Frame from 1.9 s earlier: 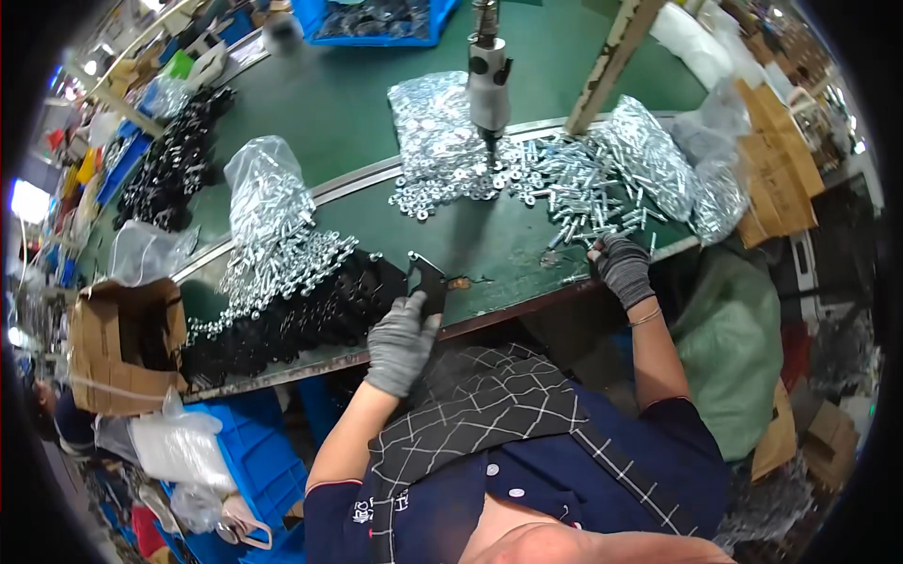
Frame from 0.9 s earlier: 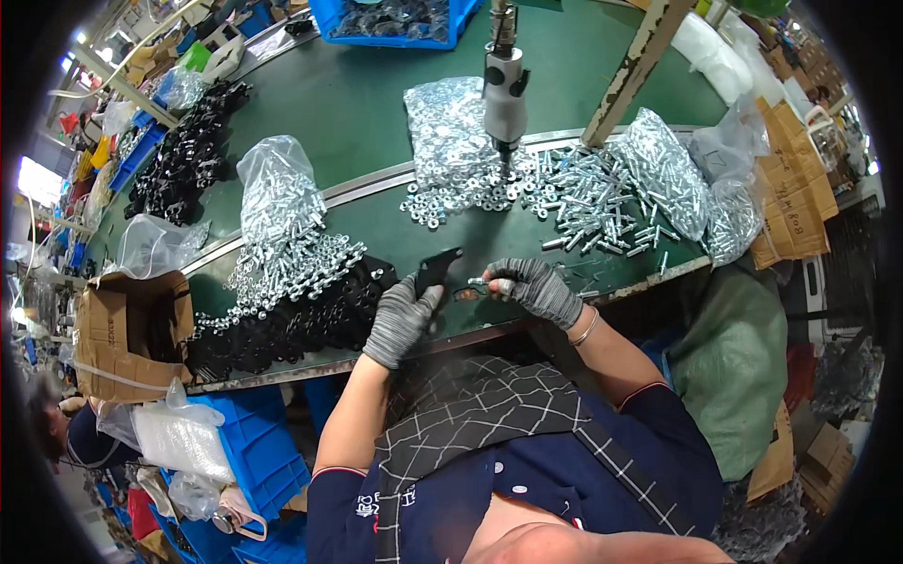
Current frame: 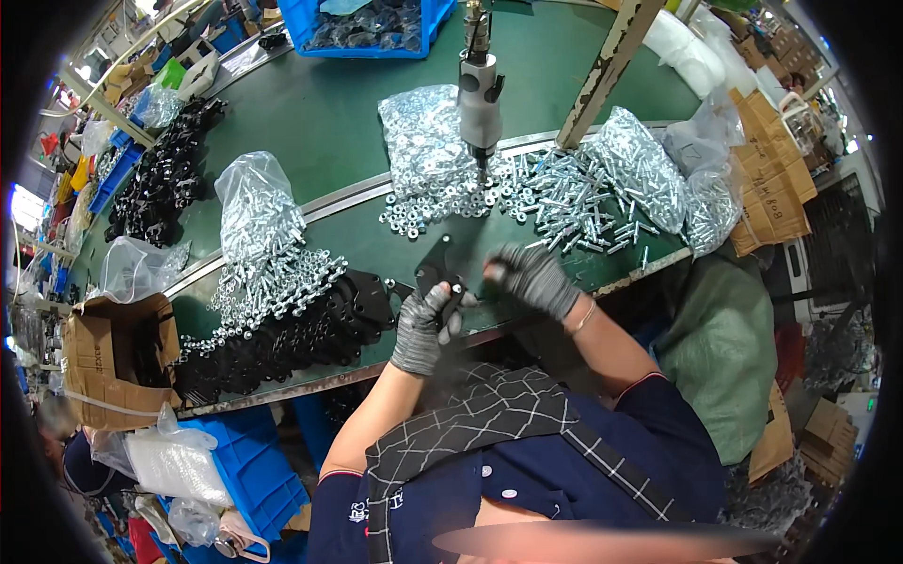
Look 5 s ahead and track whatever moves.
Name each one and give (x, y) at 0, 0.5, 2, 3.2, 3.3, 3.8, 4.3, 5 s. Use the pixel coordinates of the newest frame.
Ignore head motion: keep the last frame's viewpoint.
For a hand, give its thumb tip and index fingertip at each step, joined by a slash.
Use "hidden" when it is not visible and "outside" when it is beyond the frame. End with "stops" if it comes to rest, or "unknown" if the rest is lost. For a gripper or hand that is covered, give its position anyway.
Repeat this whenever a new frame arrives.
pneumatic screwdriver: (480, 103) (480, 103) (477, 99) (489, 226) (500, 201) (512, 139) (486, 113) (486, 113)
black metal plate: (436, 272) (444, 267) (447, 266) (456, 267) (449, 287) hidden hidden hidden
black metal plate: (404, 295) (404, 295) (404, 295) (404, 295) (404, 295) (413, 302) (418, 287) (424, 279)
silver bolt: (457, 289) (467, 276) (470, 274) (465, 305) (464, 308) hidden hidden hidden
silver nut: hidden hidden (469, 273) (465, 304) (464, 307) hidden hidden hidden
left hand: (442, 285)/(460, 289) (451, 271)/(472, 282) (453, 268)/(474, 278) (458, 278)/(471, 284) (447, 298)/(461, 300) (441, 328)/(398, 301) (430, 330)/(403, 298) (416, 293)/(445, 291)
right hand: (493, 271)/(494, 263) (484, 254)/(489, 252) (455, 118)/(453, 87) (461, 253)/(463, 194) (477, 231)/(475, 169) (487, 161)/(499, 119) (527, 248)/(525, 235) (456, 300)/(458, 291)

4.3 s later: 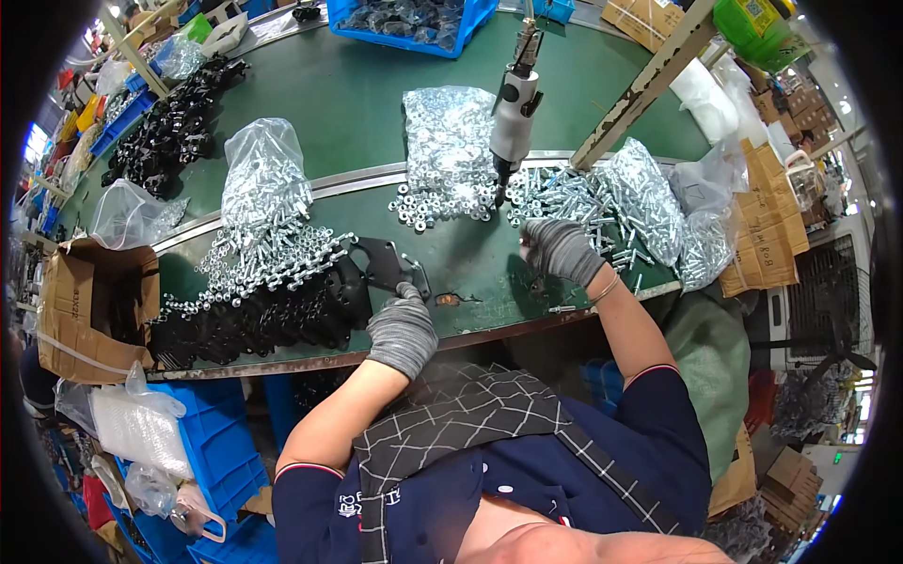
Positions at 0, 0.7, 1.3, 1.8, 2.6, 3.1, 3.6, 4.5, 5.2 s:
pneumatic screwdriver: (514, 117) (514, 117) (514, 117) (514, 117) (514, 117) (514, 117) (514, 117) (496, 227) (553, 153)
black metal plate: (416, 279) (428, 271) (432, 272) (441, 260) (440, 259) (439, 257) (438, 259) (441, 258) hidden
silver bolt: hidden (444, 295) (444, 301) (458, 280) hidden hidden (459, 275) hidden hidden
left hand: (422, 324)/(399, 289) (417, 284)/(445, 286) (418, 293)/(448, 285) (448, 270)/(458, 282) (447, 267)/(457, 277) (448, 269)/(457, 268) (447, 266)/(457, 275) (449, 267)/(460, 274) (351, 355)/(343, 330)
right hand: (527, 257)/(527, 244) (456, 296)/(460, 288) (457, 308)/(454, 303) (516, 222)/(527, 219) (471, 281)/(470, 273) (465, 289)/(463, 273) (500, 173)/(522, 147) (464, 248)/(475, 195) (518, 161)/(539, 126)

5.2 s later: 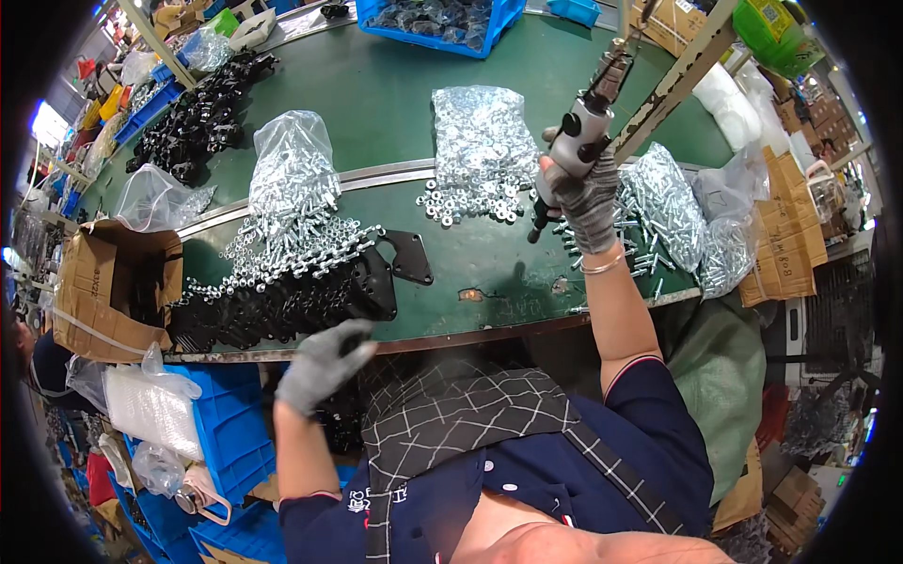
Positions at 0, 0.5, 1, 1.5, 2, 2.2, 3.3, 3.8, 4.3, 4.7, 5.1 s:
pneumatic screwdriver: (573, 152) (536, 121) (536, 121) (536, 121) (536, 121) (536, 121) (536, 121) (530, 117) (503, 194) (476, 228) (483, 220)
black metal plate: (409, 257) (430, 257) (430, 253) (444, 267) (431, 266) (430, 255) (441, 251) (441, 251) (439, 253) (442, 253) (444, 267)
silver bolt: hidden hidden (496, 256) (462, 286) (449, 279) (451, 270) hidden (462, 272) (460, 272) hidden hidden
left hand: (371, 347)/(363, 322) (439, 289)/(409, 258) (445, 271)/(438, 272) (432, 278)/(458, 285) (430, 271)/(452, 281) (439, 262)/(454, 275) (448, 261)/(459, 273) (449, 261)/(461, 273) (448, 261)/(461, 274) (450, 262)/(463, 275) (448, 274)/(458, 281)
right hand: (539, 161)/(560, 127) (549, 219)/(554, 204) (513, 262)/(513, 253) (477, 289)/(476, 290) (493, 269)/(492, 265) (527, 220)/(530, 219) (464, 280)/(462, 267) (537, 129)/(572, 106) (477, 203)/(487, 166) (460, 236)/(470, 189) (458, 240)/(460, 192)

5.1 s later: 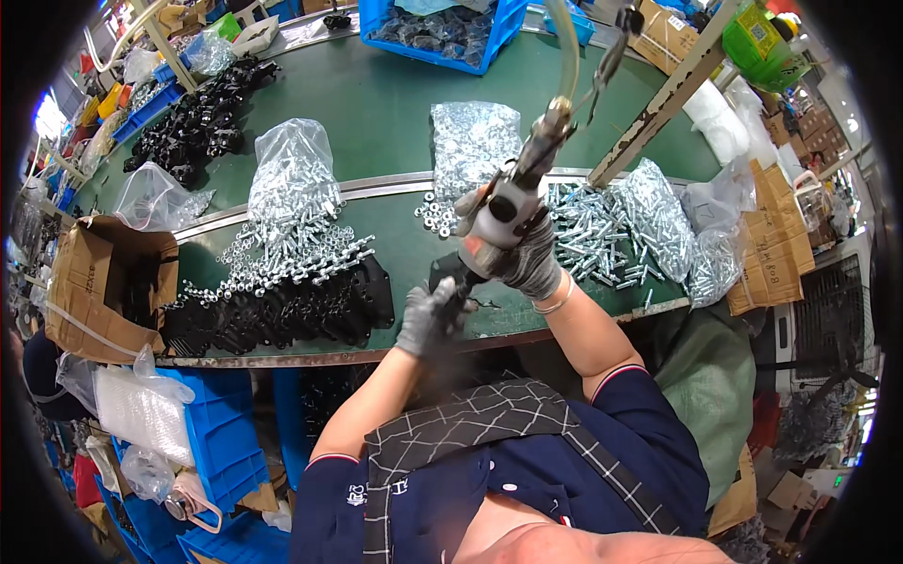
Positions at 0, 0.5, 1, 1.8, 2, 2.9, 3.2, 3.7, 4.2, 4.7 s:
pneumatic screwdriver: (501, 221) (541, 160) (542, 137) stops
black metal plate: (375, 292) (375, 292) (427, 288) (423, 271) (433, 271) (449, 273) (449, 274) (451, 262) (452, 262) (442, 258)
silver bolt: hidden hidden hidden hidden hidden (464, 297) (464, 294) (466, 282) (457, 276) hidden
left hand: (451, 279)/(460, 287) (389, 319)/(359, 292) (414, 298)/(406, 283) (430, 280)/(434, 292) (437, 277)/(441, 292) (437, 287)/(458, 288) (435, 289)/(457, 291) (460, 274)/(469, 285) (449, 264)/(458, 278) (443, 257)/(454, 265)
right hand: (467, 244)/(472, 198) (513, 170)/(534, 144) (521, 234)/(529, 210) (555, 235)/(555, 228) (557, 235)/(556, 230) (475, 295)/(473, 290) (477, 292)/(473, 298) (506, 242)/(511, 232) (484, 271)/(482, 265) (458, 270)/(455, 264)

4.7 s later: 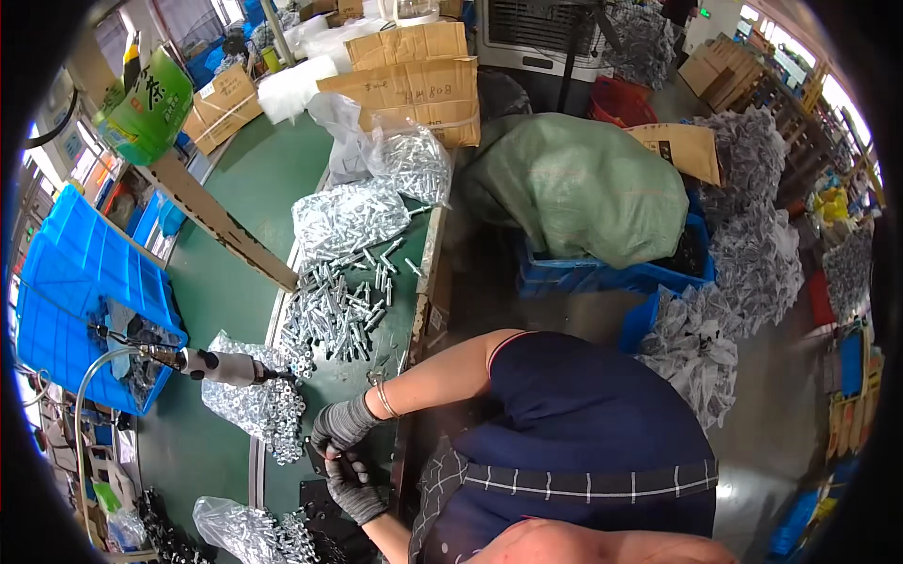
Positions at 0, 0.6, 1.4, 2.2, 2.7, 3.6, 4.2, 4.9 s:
pneumatic screwdriver: (223, 367) (223, 367) (217, 363) (258, 468) (222, 427) (167, 443) stops
black metal plate: (323, 460) (324, 456) (324, 445) (323, 449) (375, 516) hidden hidden hidden
black metal plate: (317, 501) (317, 501) (317, 501) (317, 501) (317, 501) (334, 482) (339, 479) (324, 477)
silver bolt: hidden hidden (345, 442) (374, 494) (395, 526) hidden hidden hidden
silver bolt: hidden hidden hidden hidden hidden hidden (332, 427) (336, 482)
left hand: (323, 458)/(334, 449) (328, 453)/(331, 445) (330, 452)/(345, 443) (329, 449)/(347, 442) (379, 523)/(383, 517) (384, 469)/(333, 473) (354, 490)/(346, 492) (336, 491)/(339, 474)
right hand: (332, 456)/(327, 456) (347, 455)/(338, 455) (220, 372)/(205, 357) (292, 467)/(254, 440) (259, 418)/(232, 387) (331, 330)/(323, 323) (339, 419)/(334, 419) (345, 476)/(335, 476)

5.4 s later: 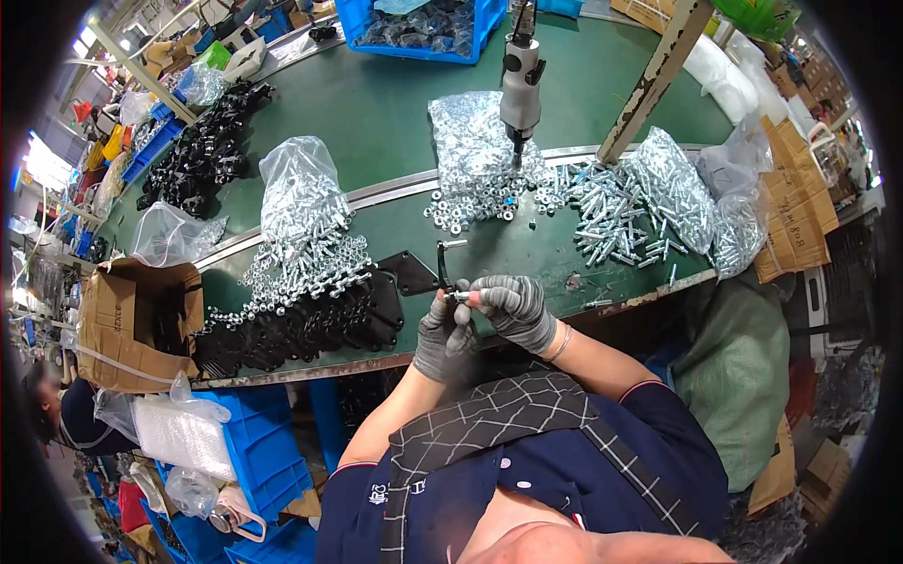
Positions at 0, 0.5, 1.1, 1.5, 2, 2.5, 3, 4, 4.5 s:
pneumatic screwdriver: (521, 85) (521, 85) (521, 85) (521, 85) (521, 85) (541, 101) (478, 207) (530, 149) (539, 140)
black metal plate: (443, 272) (445, 271) (459, 258) (458, 255) (458, 255) (463, 254) (460, 254) (400, 365) hidden
silver bolt: (460, 296) (468, 295) (480, 274) (480, 273) (481, 272) (482, 271) hidden hidden hidden
left hand: (437, 291)/(462, 285) (439, 292)/(463, 288) (466, 265)/(480, 274) (467, 263)/(481, 274) (466, 260)/(482, 274) (465, 260)/(482, 273) (465, 262)/(480, 275) (384, 371)/(382, 364) (460, 290)/(418, 257)
right hand: (476, 301)/(476, 296) (483, 297)/(482, 288) (523, 230)/(524, 220) (483, 275)/(478, 267) (481, 275)/(487, 266) (539, 109)/(558, 78) (479, 235)/(486, 174) (522, 182)/(544, 138) (528, 172)/(542, 135)

